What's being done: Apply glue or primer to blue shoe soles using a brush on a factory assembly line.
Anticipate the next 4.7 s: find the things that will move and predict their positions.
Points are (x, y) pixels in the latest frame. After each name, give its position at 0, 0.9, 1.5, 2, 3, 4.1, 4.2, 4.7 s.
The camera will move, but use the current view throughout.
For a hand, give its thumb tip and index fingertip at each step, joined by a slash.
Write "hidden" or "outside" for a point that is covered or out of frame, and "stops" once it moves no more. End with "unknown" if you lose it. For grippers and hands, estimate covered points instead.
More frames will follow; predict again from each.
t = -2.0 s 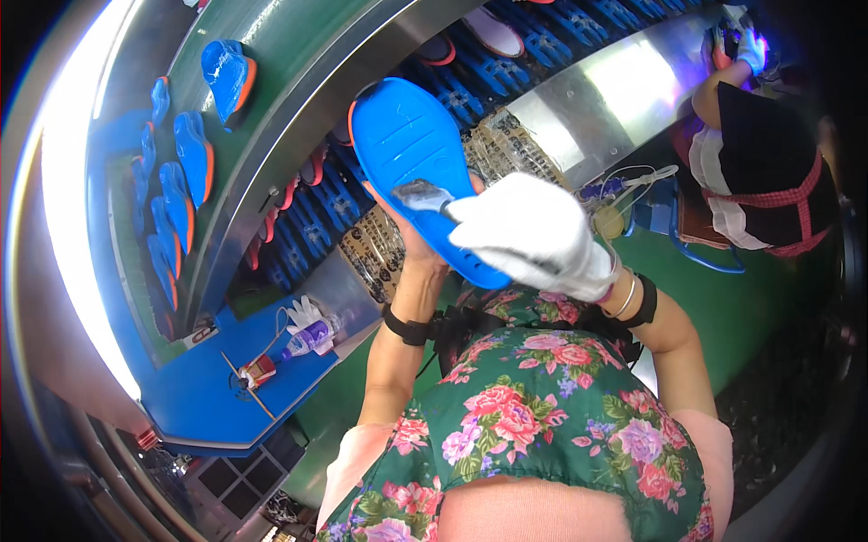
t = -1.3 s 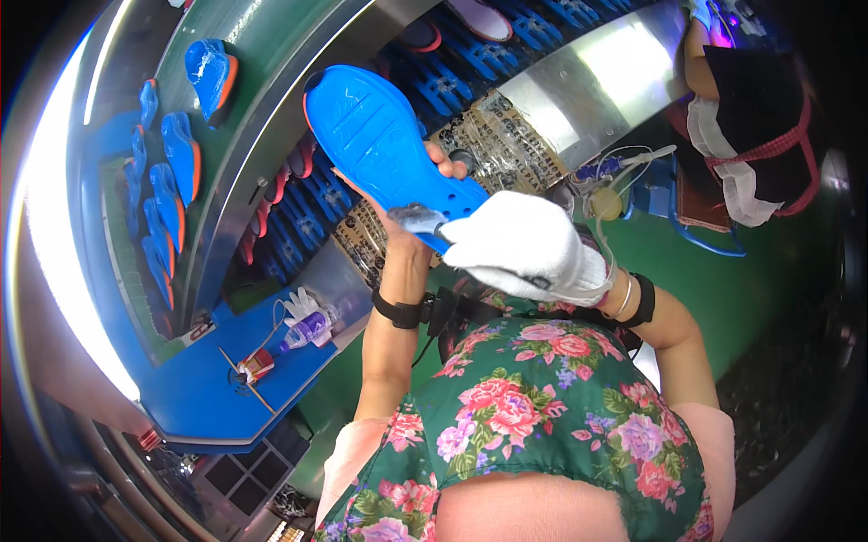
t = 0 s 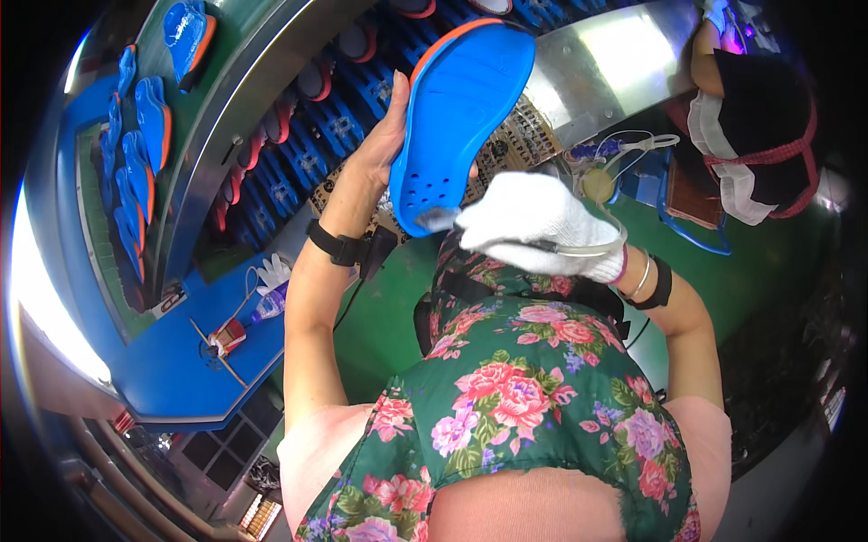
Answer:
glue brush with black handle: (464, 224) (504, 144) (466, 18) (470, 53) (471, 133) (510, 214) (514, 179) (512, 184)
blue shoe sole with orange edge: (454, 122) (447, 123) (466, 120) (455, 113) (414, 79) (450, 74) (464, 81) (506, 88)
left hand: (378, 73)/(474, 100) (368, 144)/(455, 118) (431, 141)/(481, 112) (431, 134)/(477, 108) (367, 104)/(465, 56) (370, 98)/(475, 63) (387, 91)/(492, 77) (426, 79)/(516, 89)
right hand: (491, 246)/(477, 240) (516, 165)/(512, 145) (509, 98)/(484, 51) (513, 133)/(488, 90) (502, 183)/(489, 168) (526, 230)/(528, 221) (528, 195)/(531, 185) (540, 222)/(527, 207)

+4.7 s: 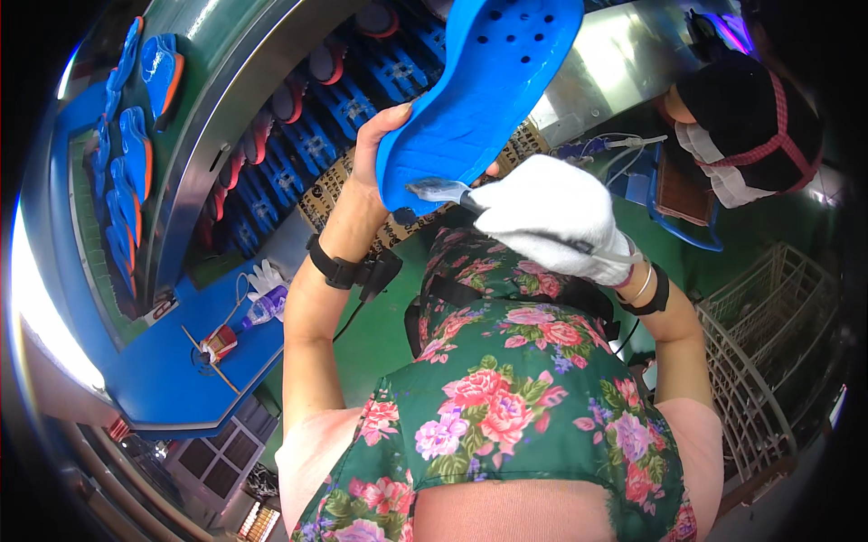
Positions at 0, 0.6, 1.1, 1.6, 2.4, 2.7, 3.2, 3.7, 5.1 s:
glue brush with black handle: (472, 202) (484, 156) (472, 211) (490, 127) (517, 150) (525, 143) (535, 149) (552, 162) (427, 131)
blue shoe sole with orange edge: (472, 102) (446, 91) (420, 103) (212, 29) hidden hidden hidden hidden hidden
blue shoe sole with orange edge: (161, 73) (161, 73) (161, 73) (161, 73) (161, 73) (161, 73) outside (377, 104) (436, 144)
left hand: (389, 97)/(484, 101) (383, 95)/(460, 91) (365, 116)/(444, 96) (173, 77)/(223, 2) (195, 37)/(219, 17) outside outside (379, 135)/(395, 102) (341, 153)/(433, 93)
right hand: (502, 239)/(486, 225) (506, 170)/(502, 158) (501, 231)/(492, 221) (511, 138)/(502, 116) (527, 156)/(522, 141) (531, 147)/(524, 134) (540, 153)/(533, 140) (561, 182)/(565, 171) (468, 184)/(453, 167)

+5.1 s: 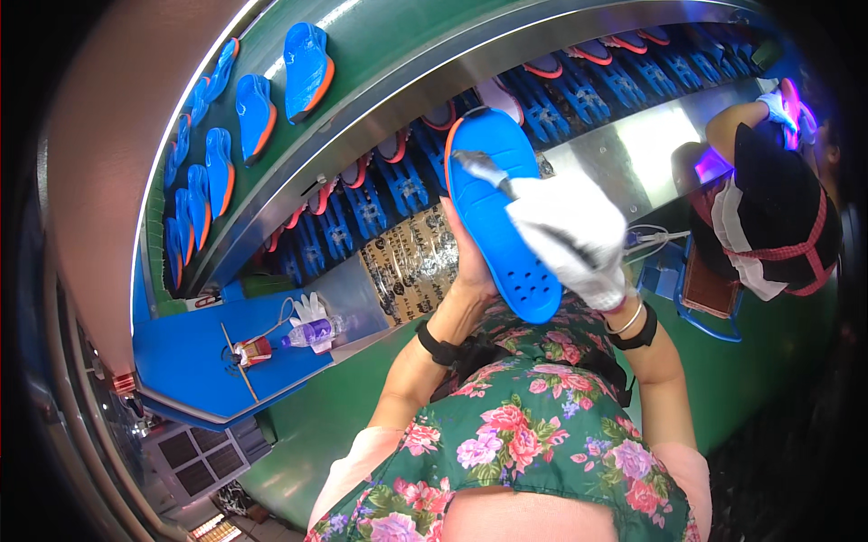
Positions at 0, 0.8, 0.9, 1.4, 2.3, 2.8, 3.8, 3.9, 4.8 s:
glue brush with black handle: (507, 186) (492, 265) (496, 270) (504, 253) (519, 274) (555, 222) (548, 145) (535, 165) (526, 230)
blue shoe sole with orange edge: (499, 214) (458, 193) (456, 194) (446, 188) (496, 193) (510, 217) (515, 217) (513, 220) (469, 180)
left hand: (433, 199)/(503, 173) (403, 192)/(497, 181) (402, 192)/(496, 182) (390, 186)/(477, 170) (444, 147)/(519, 171) (495, 201)/(526, 194) (493, 224)/(538, 208) (499, 224)/(533, 210) (447, 188)/(522, 165)
right hand: (528, 228)/(521, 210) (518, 285)/(510, 276) (519, 289)/(513, 280) (525, 288)/(510, 277) (535, 290)/(528, 283) (568, 240)/(565, 225) (564, 199)/(554, 174) (551, 221)/(537, 200) (540, 249)/(536, 236)

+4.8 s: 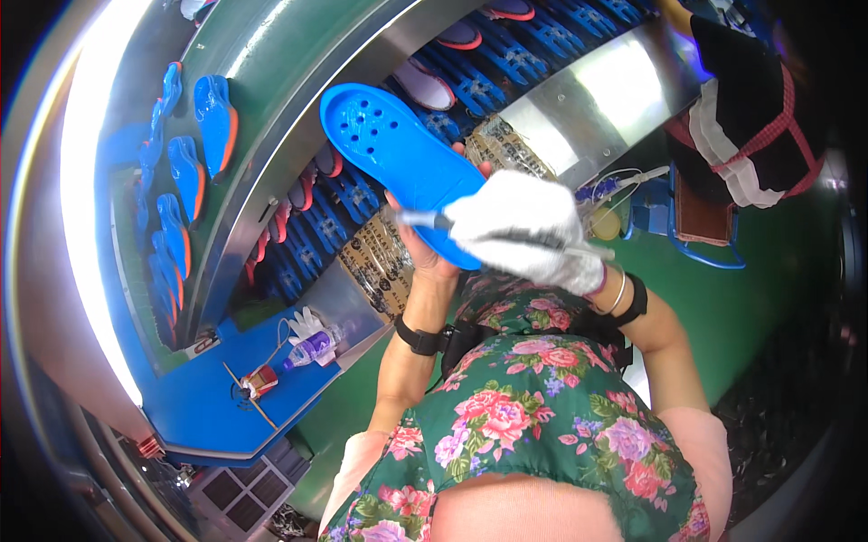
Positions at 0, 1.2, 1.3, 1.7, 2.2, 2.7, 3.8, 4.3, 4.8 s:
glue brush with black handle: (454, 225) (465, 274) (471, 290) (474, 295) (481, 277) (482, 258) (550, 211) (519, 207) (537, 194)
blue shoe sole with orange edge: (411, 172) (434, 154) (436, 158) (464, 163) (470, 163) (452, 150) (375, 141) (260, 78) hidden
left hand: (378, 194)/(452, 148) (378, 177)/(464, 144) (378, 180)/(466, 146) (388, 171)/(484, 151) (400, 169)/(486, 159) (393, 157)/(474, 144) (303, 190)/(398, 116) (240, 122)/(267, 74) outside
right hand: (475, 241)/(464, 230) (493, 300)/(470, 297) (499, 303)/(487, 298) (506, 310)/(488, 306) (513, 300)/(503, 291) (502, 267)/(497, 258) (569, 215)/(560, 201) (525, 211)/(517, 199) (543, 199)/(536, 188)

